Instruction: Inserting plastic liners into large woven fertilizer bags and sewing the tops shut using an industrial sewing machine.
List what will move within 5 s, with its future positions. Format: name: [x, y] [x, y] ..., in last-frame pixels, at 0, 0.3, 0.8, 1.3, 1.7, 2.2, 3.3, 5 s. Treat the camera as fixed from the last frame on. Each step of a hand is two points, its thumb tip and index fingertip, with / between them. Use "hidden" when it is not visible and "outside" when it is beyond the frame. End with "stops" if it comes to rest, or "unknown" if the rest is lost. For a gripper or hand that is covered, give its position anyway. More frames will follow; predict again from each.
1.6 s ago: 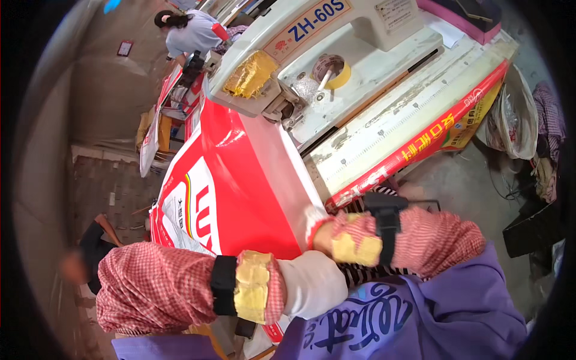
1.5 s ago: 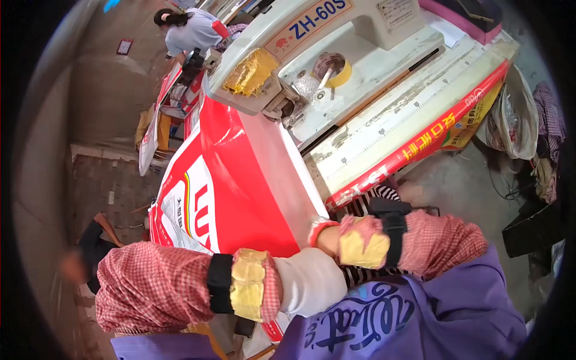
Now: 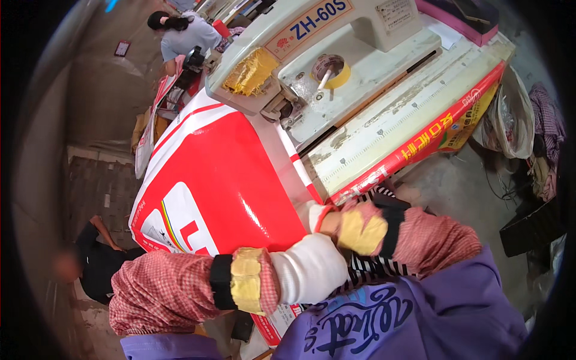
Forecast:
red and white woven LUXI bag with liner: [220, 189] [224, 192] [205, 165] [203, 160] [198, 169] [200, 143] [188, 158] [225, 237]
left hand: [315, 288]/[314, 283] [320, 287]/[318, 282] [286, 230]/[285, 225] [297, 241]/[284, 231] [311, 255]/[306, 251] [294, 221]/[297, 211] [253, 166]/[254, 165] [264, 330]/[269, 323]
right hand: [376, 218]/[370, 204] [301, 155]/[308, 151] [287, 165]/[291, 151] [296, 165]/[297, 153] [278, 177]/[279, 172] [272, 174]/[274, 170] [278, 168]/[270, 149] [297, 220]/[274, 210]

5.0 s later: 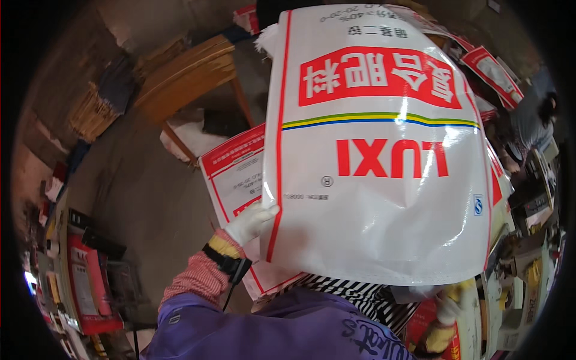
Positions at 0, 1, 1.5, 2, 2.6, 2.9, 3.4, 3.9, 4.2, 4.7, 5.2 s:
red and white woven LUXI bag with liner: [373, 135] [251, 200] [273, 199] [265, 219] stops
red and white woven LUXI bag with liner: [399, 128] [399, 128] [399, 128] [399, 128] [399, 128] [402, 128] [399, 127] [399, 120] [383, 121] [398, 125] [360, 142]
left hand: [276, 208]/[283, 210] [232, 290]/[230, 289] [248, 274]/[246, 273] [235, 274]/[233, 268] [413, 269]/[434, 244] [429, 263]/[430, 247] [448, 246]/[443, 246] [463, 197]/[461, 193] [432, 238]/[437, 235] [477, 246]/[487, 241] [498, 205]/[499, 204]
right hand: [456, 291]/[468, 272] [353, 229]/[350, 238] [359, 239]/[362, 225] [343, 279]/[343, 262] [416, 306]/[413, 300] [440, 297]/[442, 291] [443, 254]/[440, 251] [415, 255]/[416, 245] [443, 215]/[444, 208] [454, 193]/[466, 182] [468, 208]/[462, 200]

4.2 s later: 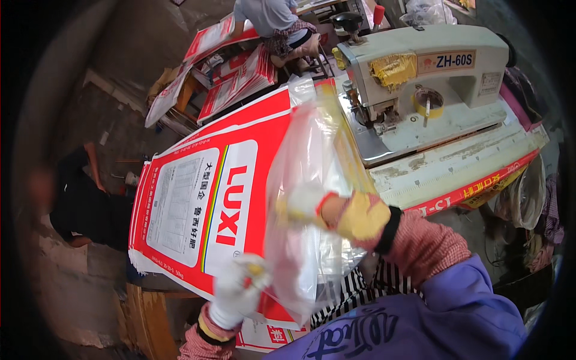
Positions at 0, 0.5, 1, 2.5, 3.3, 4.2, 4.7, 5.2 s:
red and white woven LUXI bag with liner: [225, 202] [233, 187] [239, 229] [259, 189] [279, 216] [289, 222] [279, 169] [266, 147]
left hand: [276, 275]/[273, 272] [314, 214]/[312, 199] [308, 127]/[308, 124] [301, 30]/[291, 25] [335, 104]/[331, 98] [351, 130]/[350, 128] [317, 47]/[320, 40] [411, 234]/[417, 210]
right hand: [292, 215]/[287, 209] [283, 184]/[276, 163] [284, 196]/[286, 184] [364, 206]/[360, 193] [382, 256]/[379, 248] [419, 277]/[423, 267] [366, 162]/[366, 157] [367, 149]/[361, 147]

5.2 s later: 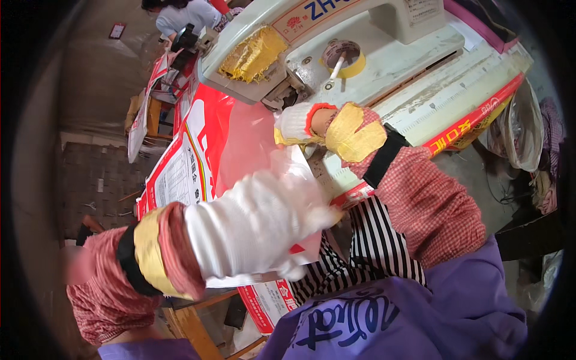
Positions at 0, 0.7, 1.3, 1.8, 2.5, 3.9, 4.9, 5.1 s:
red and white woven LUXI bag with liner: [220, 157] [221, 184] [218, 194] [203, 163] [201, 170] [195, 136] [172, 203] [179, 211]
left hand: [298, 247]/[304, 218] [298, 318]/[293, 315] [310, 314]/[308, 310] [246, 268]/[255, 256] [305, 276]/[301, 268] [289, 158]/[286, 157] [191, 265]/[202, 254] [192, 270]/[199, 262]
right hand: [290, 137]/[287, 136] [314, 167]/[307, 160] [297, 159]/[303, 147] [297, 152]/[302, 135] [286, 148]/[289, 136] [293, 138]/[288, 134] [214, 262]/[221, 258] [218, 277]/[215, 266]

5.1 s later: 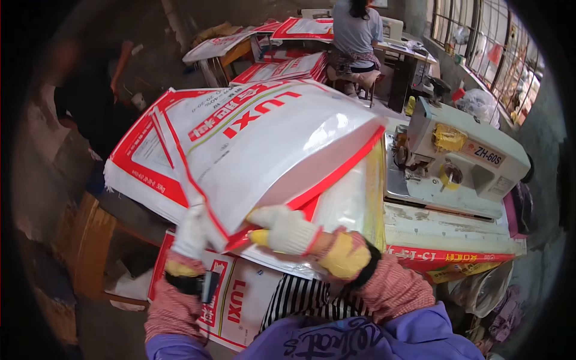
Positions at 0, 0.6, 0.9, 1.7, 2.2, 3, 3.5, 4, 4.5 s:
red and white woven LUXI bag with liner: [261, 144] [222, 202] [214, 204] [205, 304] [213, 299] [231, 297] stops
red and white woven LUXI bag with liner: [144, 166] [144, 166] [144, 166] [144, 166] [144, 166] [144, 166] [281, 165] [267, 156] [266, 143]
left hand: [202, 201]/[212, 200] [182, 302]/[194, 300] [192, 291]/[198, 286] outside [246, 355]/[247, 356] [205, 292]/[198, 288] [311, 225]/[307, 222] [306, 201]/[305, 208] [273, 184]/[267, 185]
right hand: [253, 234]/[251, 221] [340, 242]/[337, 230] [387, 191]/[381, 183] [283, 271]/[284, 268] [265, 257]/[269, 250] [306, 305]/[293, 296] [364, 236]/[359, 233] [307, 227]/[311, 226] [279, 260]/[272, 254]

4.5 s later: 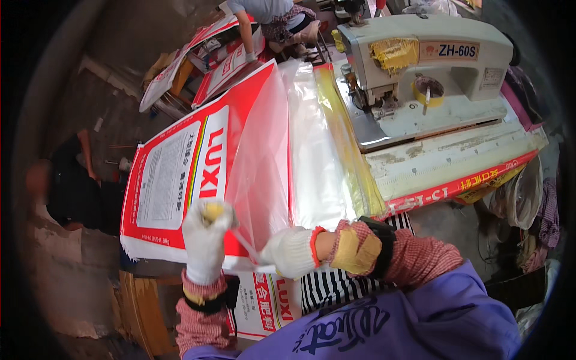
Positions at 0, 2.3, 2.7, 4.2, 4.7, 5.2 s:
red and white woven LUXI bag with liner: [212, 166] [231, 218] [235, 184] [251, 181] [283, 222] [279, 217]
left hand: [228, 207]/[223, 210] [305, 128]/[304, 125] [266, 47]/[263, 45] [265, 17]/[263, 10] [339, 104]/[338, 103] [339, 117]/[336, 119]
right hand: [279, 266]/[273, 261] [269, 187]/[276, 173] [248, 227]/[240, 216] [302, 217]/[302, 203] [408, 254]/[409, 236] [405, 264]/[406, 250]

